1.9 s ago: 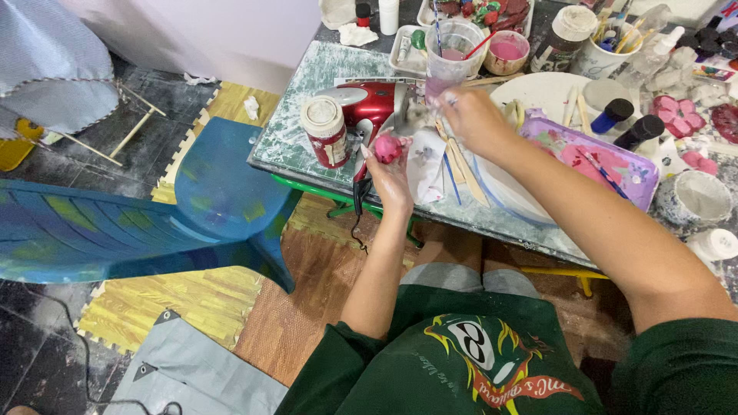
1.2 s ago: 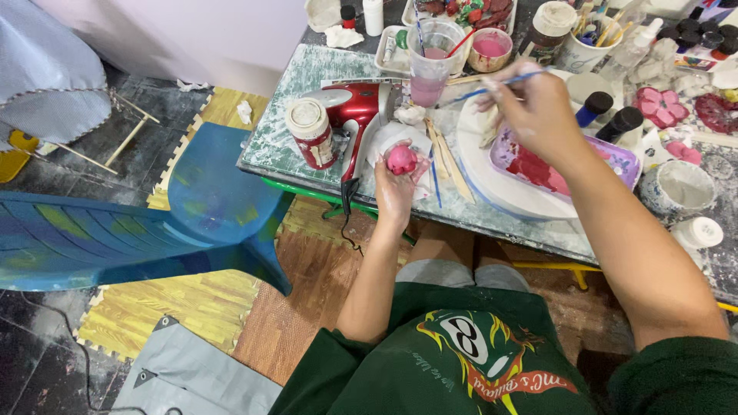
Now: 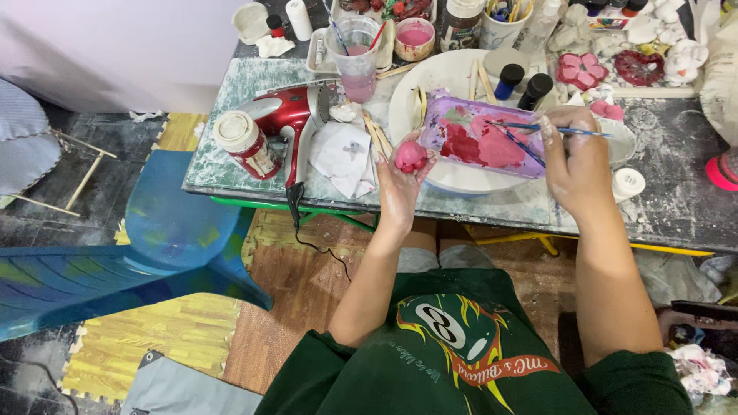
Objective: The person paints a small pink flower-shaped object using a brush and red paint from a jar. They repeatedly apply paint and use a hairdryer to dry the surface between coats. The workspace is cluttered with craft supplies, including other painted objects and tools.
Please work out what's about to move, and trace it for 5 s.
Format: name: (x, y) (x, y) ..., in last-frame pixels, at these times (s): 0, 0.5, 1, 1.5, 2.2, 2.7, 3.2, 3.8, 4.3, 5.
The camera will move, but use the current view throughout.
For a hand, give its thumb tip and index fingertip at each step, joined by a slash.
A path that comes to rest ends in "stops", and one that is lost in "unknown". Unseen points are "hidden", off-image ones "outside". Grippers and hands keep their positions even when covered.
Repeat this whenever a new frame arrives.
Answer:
light blue paintbrush: (551, 129) (539, 137) (535, 143) (534, 146) (546, 134) (543, 135) (569, 118) (566, 121) (605, 164) (534, 145)
right hand: (546, 127)/(552, 125) (529, 135)/(533, 131) (530, 140)/(531, 138) (528, 144)/(527, 139) (541, 134)/(543, 128) (528, 131)/(528, 131) (557, 119)/(563, 116) (560, 127)/(559, 119) (597, 159)/(600, 162) (538, 149)/(541, 144)

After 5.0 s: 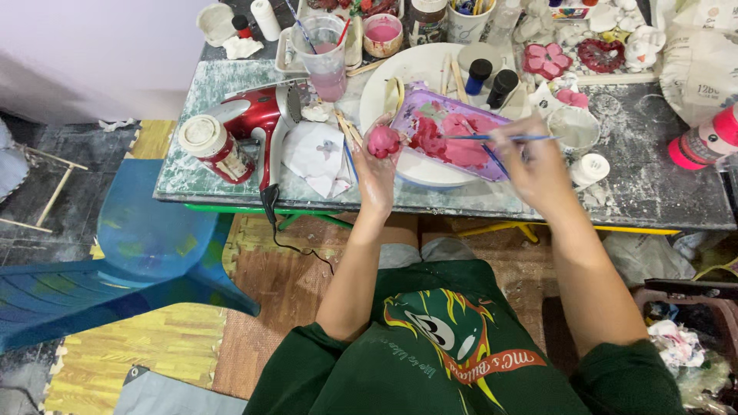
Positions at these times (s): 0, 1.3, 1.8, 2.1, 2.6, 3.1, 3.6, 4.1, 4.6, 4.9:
small pink flower-shaped object: (383, 142) (371, 138) (374, 131) (372, 127) (369, 128) (372, 137) (368, 166) (346, 182) (313, 186) (304, 168)
light blue paintbrush: (498, 137) (455, 167) (454, 154) (437, 154) (456, 161) stops
dark blue paintbrush: (494, 158) (494, 158) (494, 158) (494, 158) (494, 158) (528, 136) (527, 124) stops
left hand: (353, 144)/(382, 120) (339, 133)/(379, 116) (347, 126)/(384, 111) (344, 124)/(378, 108) (340, 121)/(376, 110) (343, 132)/(380, 117) (328, 163)/(378, 145) (308, 184)/(350, 162) (278, 190)/(315, 172) (240, 189)/(263, 171)
right hand: (502, 141)/(505, 136) (456, 186)/(455, 164) (466, 185)/(462, 171) (453, 203)/(437, 176) (497, 230)/(502, 178) (541, 156)/(554, 146) (436, 212)/(459, 162) (352, 205)/(341, 158) (316, 204)/(314, 161) (312, 185)/(299, 150)

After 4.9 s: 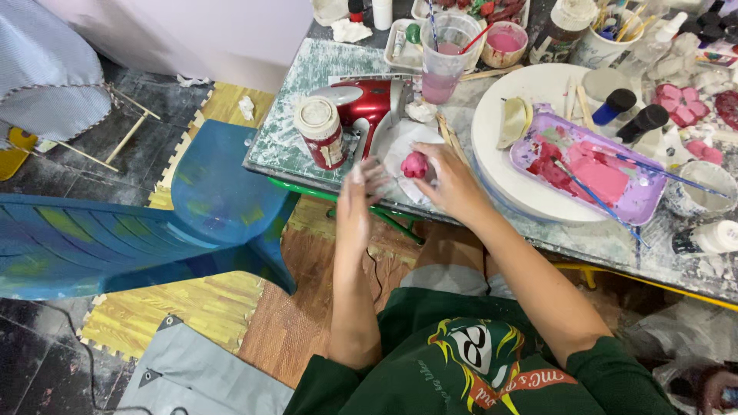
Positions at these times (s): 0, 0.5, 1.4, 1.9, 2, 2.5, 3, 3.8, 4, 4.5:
small pink flower-shaped object: (414, 166) (420, 172) (430, 167) stops
red paint jar: (324, 142) (327, 140) (564, 224) (518, 211) (519, 198) (498, 185) (481, 180) (494, 194) (496, 198) (510, 209)
white jar lid: (317, 115) (323, 117) (641, 216) outside outside (688, 241) (661, 228) (654, 230) stops
light blue paintbrush: (600, 203) (600, 203) (600, 203) (600, 203) (600, 203) (600, 203) (600, 203) (671, 208) (671, 210) (722, 279)
left hand: (354, 175)/(372, 160) (358, 148)/(300, 130) (592, 256)/(609, 184) (540, 212)/(560, 206) (533, 209)/(563, 199) (536, 211)/(534, 175) (530, 211)/(497, 160) (518, 219)/(504, 172) (526, 216)/(506, 173) (537, 216)/(528, 181)
right hand: (415, 184)/(416, 148) (426, 195)/(432, 151) (619, 221)/(643, 178) outside outside (650, 250)/(701, 239) (635, 249)/(681, 223) (699, 224)/(693, 223) (652, 216)/(657, 206) (703, 275)/(692, 278)

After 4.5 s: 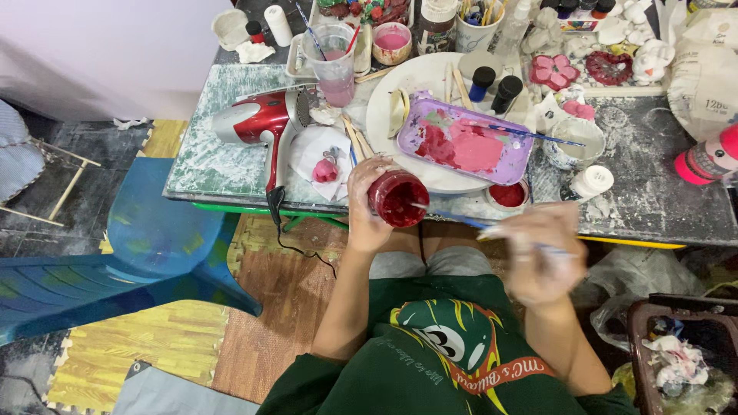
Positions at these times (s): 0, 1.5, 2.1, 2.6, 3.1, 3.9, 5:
red paint jar: (397, 198) (374, 192) (375, 193) (368, 191) (371, 191) (375, 191) (396, 194)
light blue paintbrush: (490, 228) (483, 169) (472, 165) (470, 168) (499, 160) (473, 169) (483, 171)
left hand: (410, 201)/(382, 171) (386, 208)/(358, 174) (390, 208)/(358, 174) (390, 203)/(350, 172) (391, 205)/(353, 173) (396, 205)/(359, 173) (413, 208)/(383, 172)
right hand: (514, 228)/(508, 231) (492, 170)/(485, 171) (491, 170)/(483, 163) (491, 171)/(482, 164) (525, 163)/(517, 161) (494, 167)/(487, 167) (506, 171)/(494, 169)

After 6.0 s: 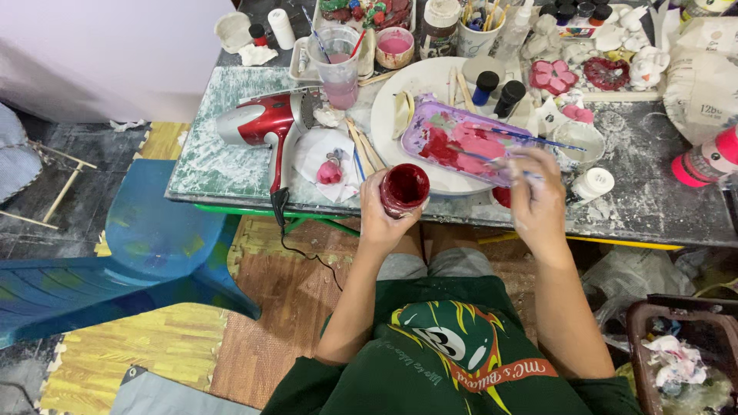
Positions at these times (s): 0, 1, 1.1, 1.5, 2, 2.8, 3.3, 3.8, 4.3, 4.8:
red paint jar: (404, 191) (409, 190) (415, 190) (444, 190) (427, 196) (439, 160) (394, 156) (225, 164) stops
white jar lid: (504, 195) (563, 199) (574, 196) (493, 188) (459, 191) (458, 138) (409, 126) (204, 145) stops
light blue paintbrush: (496, 164) (477, 185) stops
left hand: (420, 207)/(391, 171) (424, 205)/(395, 168) (429, 205)/(400, 168) (443, 215)/(433, 162) (433, 225)/(425, 163) (446, 186)/(425, 123) (412, 183)/(378, 116) (252, 159)/(197, 142) (270, 174)/(205, 165) (342, 200)/(320, 162)
right hand: (512, 168)/(502, 164) (529, 211)/(592, 184) (540, 218)/(613, 183) (485, 218)/(496, 149) (464, 222)/(453, 156) (446, 141)/(454, 112) (393, 131)/(403, 106) (477, 184)/(477, 161) (513, 219)/(532, 184) (488, 213)/(494, 184)

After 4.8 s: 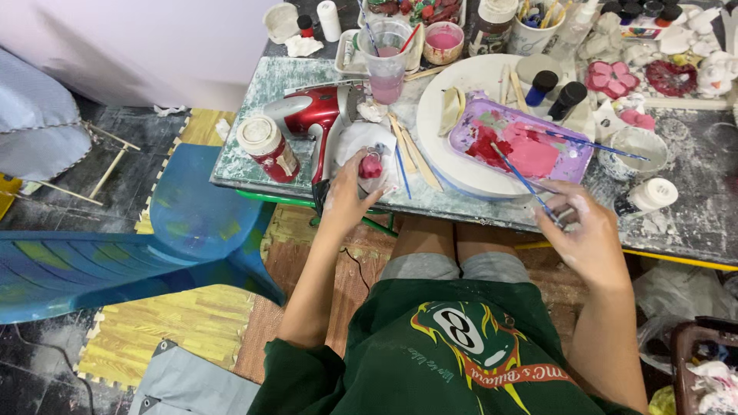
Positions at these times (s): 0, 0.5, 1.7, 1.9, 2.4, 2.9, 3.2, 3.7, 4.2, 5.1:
small pink flower-shaped object: (370, 167) (368, 166) (370, 165) (373, 165) (381, 161) (379, 152) (417, 143) (483, 158) (507, 171) (512, 176)
light blue paintbrush: (525, 182) (545, 149) (571, 145) (565, 144) (571, 143) (553, 144) (588, 152) (635, 182) (651, 230) (627, 237)
left hand: (382, 192)/(363, 152) (382, 183)/(362, 150) (374, 178)/(365, 146) (381, 176)/(369, 145) (389, 176)/(379, 143) (386, 161)/(371, 136) (424, 156)/(413, 127) (483, 175)/(484, 135) (507, 191)/(506, 143) (518, 194)/(511, 148)
right hand: (536, 214)/(545, 184) (558, 148)/(552, 151) (560, 137)/(547, 141) (561, 137)/(552, 144) (560, 136)/(551, 143) (560, 141)/(552, 142) (594, 153)/(604, 154) (648, 194)/(647, 194) (665, 234)/(676, 241) (633, 231)/(651, 240)

